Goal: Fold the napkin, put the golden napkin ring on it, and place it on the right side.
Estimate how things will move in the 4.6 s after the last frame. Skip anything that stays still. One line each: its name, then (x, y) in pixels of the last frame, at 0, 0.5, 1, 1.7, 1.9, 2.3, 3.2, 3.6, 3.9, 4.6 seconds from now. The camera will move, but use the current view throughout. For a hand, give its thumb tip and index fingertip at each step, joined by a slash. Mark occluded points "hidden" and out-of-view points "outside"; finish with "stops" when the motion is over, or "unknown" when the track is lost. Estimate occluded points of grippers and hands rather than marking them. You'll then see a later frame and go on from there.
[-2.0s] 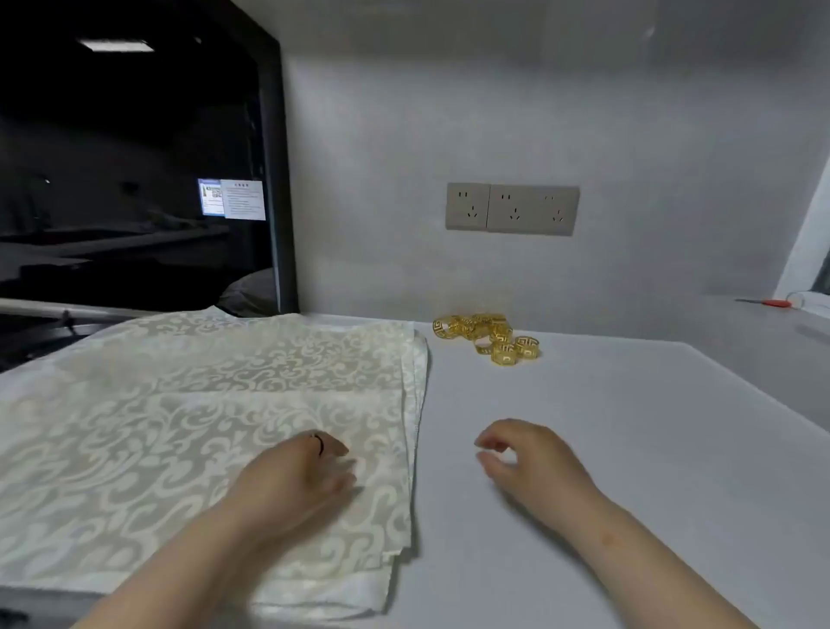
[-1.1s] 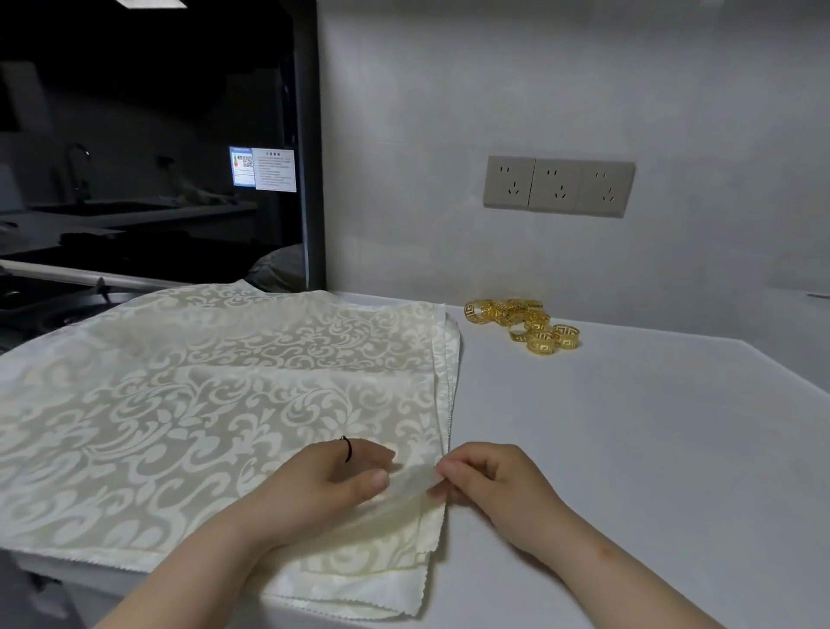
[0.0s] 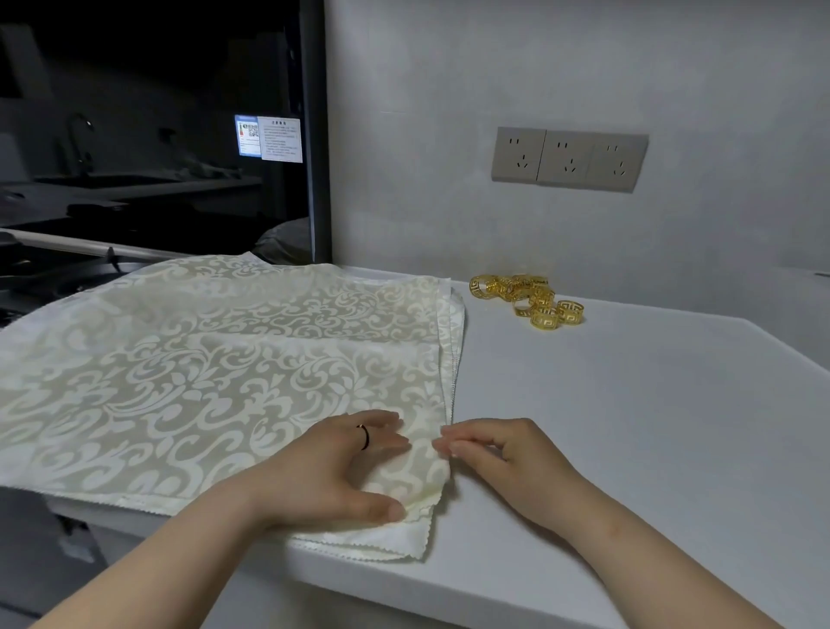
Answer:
cream patterned cloth napkin: (233, 415) (233, 415) (337, 403) (478, 429) (590, 447) (648, 448) (618, 430) (635, 431) (624, 434) (616, 436)
left hand: (412, 542)/(428, 430) (399, 449)/(407, 440) (317, 400)/(335, 398) (425, 397)/(409, 416) (513, 406)/(502, 429) (572, 411)/(555, 423) (464, 368)/(468, 354) (573, 489)/(546, 424) (542, 471)/(514, 413) (508, 434)/(465, 385)
right hand: (443, 437)/(425, 438) (436, 443)/(424, 433) (672, 393)/(653, 391) (726, 447)/(737, 473) outside outside outside (643, 454)/(631, 416) (621, 486)/(601, 429) (583, 407)/(575, 398)

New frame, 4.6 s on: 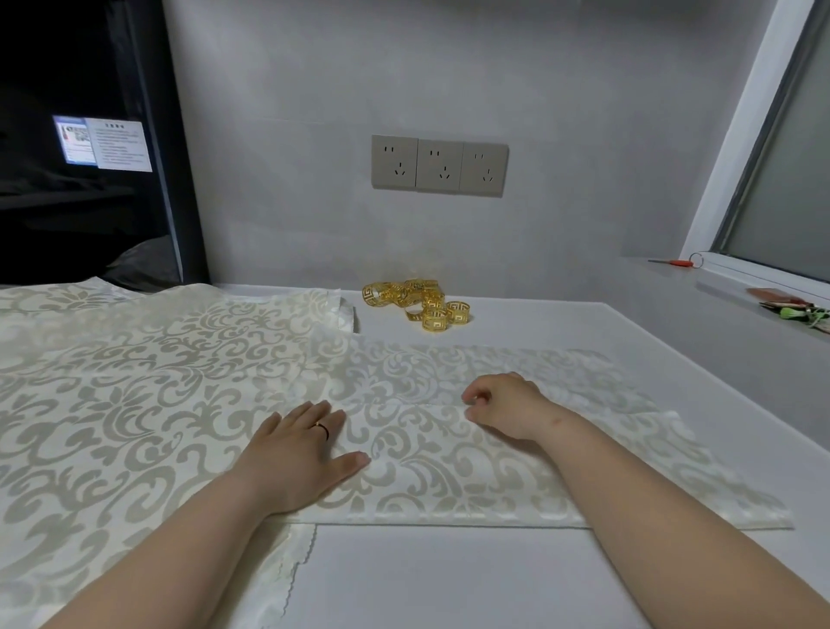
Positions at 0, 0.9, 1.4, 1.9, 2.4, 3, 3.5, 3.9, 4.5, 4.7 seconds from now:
cream patterned cloth napkin: (486, 431) (472, 421) (467, 416) (459, 416) (478, 452) (468, 459) (480, 465) (489, 463) (477, 468) (477, 464)
left hand: (384, 448)/(347, 401) (426, 451)/(419, 404) (417, 459)/(422, 400) (420, 425)/(399, 377) (311, 454)/(331, 444) (311, 488)/(300, 509) (410, 472)/(411, 410) (457, 434)/(441, 395) (442, 435)/(433, 397) (390, 437)/(377, 394)
right hand: (462, 405)/(456, 397) (460, 365)/(463, 366) (484, 353)/(474, 346) (496, 369)/(497, 364) (509, 470)/(476, 422) (618, 546)/(612, 525) (648, 495)/(642, 468) (745, 467)/(729, 462) (493, 427)/(504, 396) (578, 433)/(588, 404)

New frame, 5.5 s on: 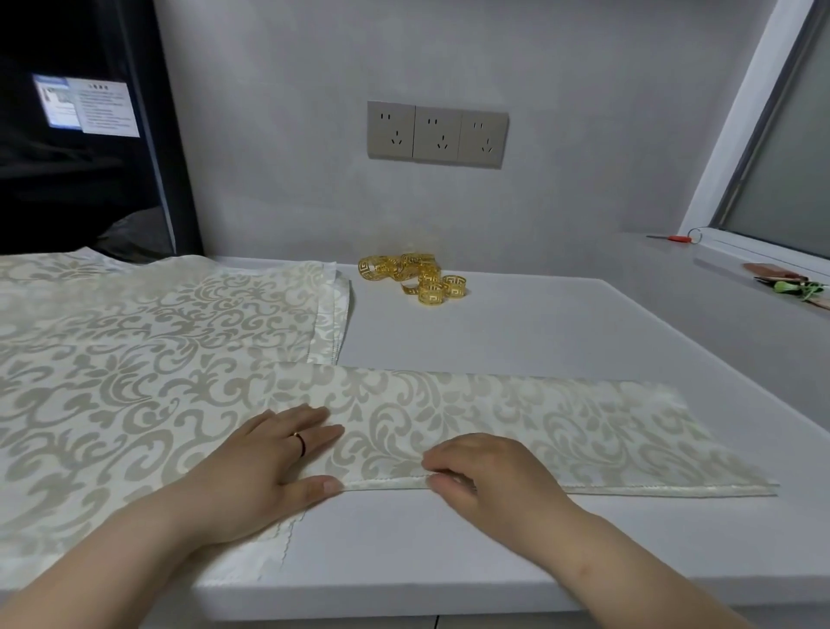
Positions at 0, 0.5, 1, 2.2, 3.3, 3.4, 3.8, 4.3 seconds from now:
cream patterned cloth napkin: (473, 421) (475, 418) (463, 430) (417, 429) (526, 449) (525, 450) (523, 451) (513, 464)
left hand: (317, 497)/(356, 404) (330, 404)/(326, 406) (323, 369)/(312, 366) (396, 225)/(398, 245) (473, 465)/(468, 398) (464, 460)/(468, 396) (464, 462)/(458, 393) (470, 462)/(431, 382)
right hand: (417, 464)/(412, 453) (425, 458)/(427, 469) (448, 433)/(441, 391) (443, 231)/(403, 263) (621, 412)/(613, 367) (570, 398)/(562, 350) (558, 455)/(561, 414) (455, 404)/(449, 369)

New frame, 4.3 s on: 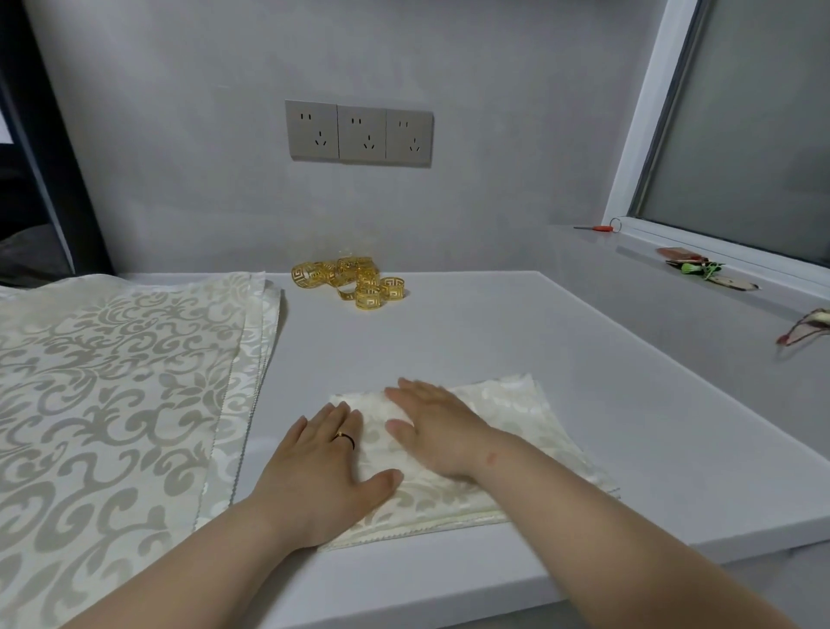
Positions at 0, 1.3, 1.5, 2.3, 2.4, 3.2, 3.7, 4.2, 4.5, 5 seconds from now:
cream patterned cloth napkin: (447, 467) (393, 429) (381, 439) (348, 472) (355, 468) (360, 458) (363, 430) (361, 423) (358, 421) (353, 456)
left hand: (394, 475)/(362, 392) (316, 397)/(340, 380) (346, 490)/(363, 446) (277, 543)/(274, 560) (272, 484)/(254, 545) (299, 505)/(299, 523) (307, 415)/(293, 434) (315, 427)/(320, 435) (302, 472)/(310, 449) (255, 492)/(294, 437)
right hand: (387, 412)/(382, 375) (498, 424)/(506, 457) (473, 445)/(474, 462) (429, 540)/(436, 530) (445, 485)/(479, 520) (442, 509)/(428, 507) (435, 420)/(431, 429) (434, 412)/(428, 418) (420, 464)/(403, 418) (440, 456)/(425, 460)

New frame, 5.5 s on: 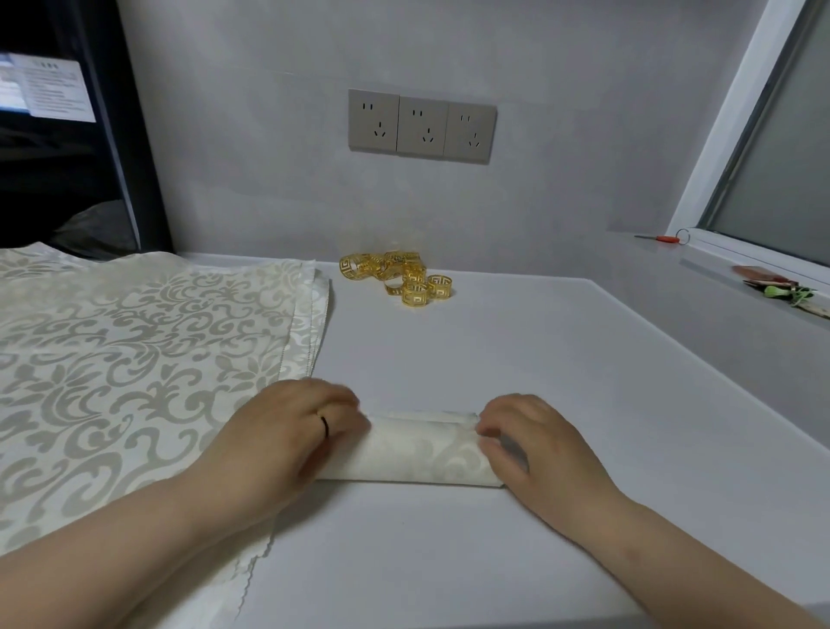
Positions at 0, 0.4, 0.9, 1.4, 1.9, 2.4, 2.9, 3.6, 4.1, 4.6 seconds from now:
cream patterned cloth napkin: (405, 449) (405, 457) (404, 450) (400, 439) (401, 441) (387, 430) (349, 388) (338, 389) (344, 364) (348, 380)
golden napkin ring: (416, 294) (416, 294) (416, 294) (416, 294) (416, 294) (416, 294) (416, 294) (413, 294) (451, 351) (429, 356)
left hand: (356, 426)/(365, 412) (360, 483)/(370, 450) (406, 466)/(408, 432) (424, 473)/(445, 399) (437, 465)/(417, 471) (474, 448)/(467, 382) (422, 369)/(414, 351) (407, 367)/(405, 347) (401, 329)/(393, 316) (425, 364)/(423, 343)
right hand: (474, 435)/(474, 431) (473, 477)/(445, 442) (451, 418)/(453, 442) (471, 481)/(465, 454) (459, 436)/(460, 436) (452, 432)/(471, 429) (458, 333)/(455, 323) (413, 293)/(410, 290) (442, 362)/(438, 362) (423, 369)/(434, 375)

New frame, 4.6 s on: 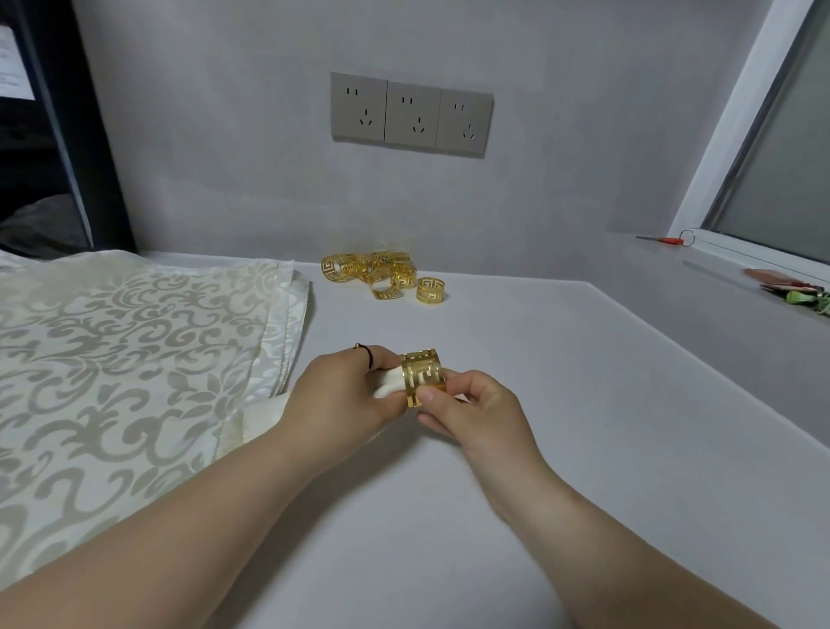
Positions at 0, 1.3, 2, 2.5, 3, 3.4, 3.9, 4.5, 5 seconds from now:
cream patterned cloth napkin: (324, 405) (353, 429) (372, 407) (381, 424) (387, 425) (394, 432) (387, 439) (406, 436) (445, 419)
golden napkin ring: (423, 377) (433, 417) (401, 402) (404, 419) (410, 425) (418, 432) (412, 438) (410, 437) (455, 420)
left hand: (417, 385)/(414, 359) (451, 447)/(444, 372) (429, 428)/(409, 377) (414, 442)/(401, 403) (427, 444)/(421, 386) (398, 466)/(399, 400) (355, 464)/(380, 379) (339, 461)/(354, 374) (399, 452)/(398, 366)
right hand: (414, 391)/(428, 399) (435, 401)/(443, 407) (454, 374)/(452, 405) (465, 402)/(463, 412) (437, 424)/(422, 373) (462, 433)/(438, 396) (395, 458)/(384, 402) (460, 449)/(443, 392) (453, 478)/(434, 439)

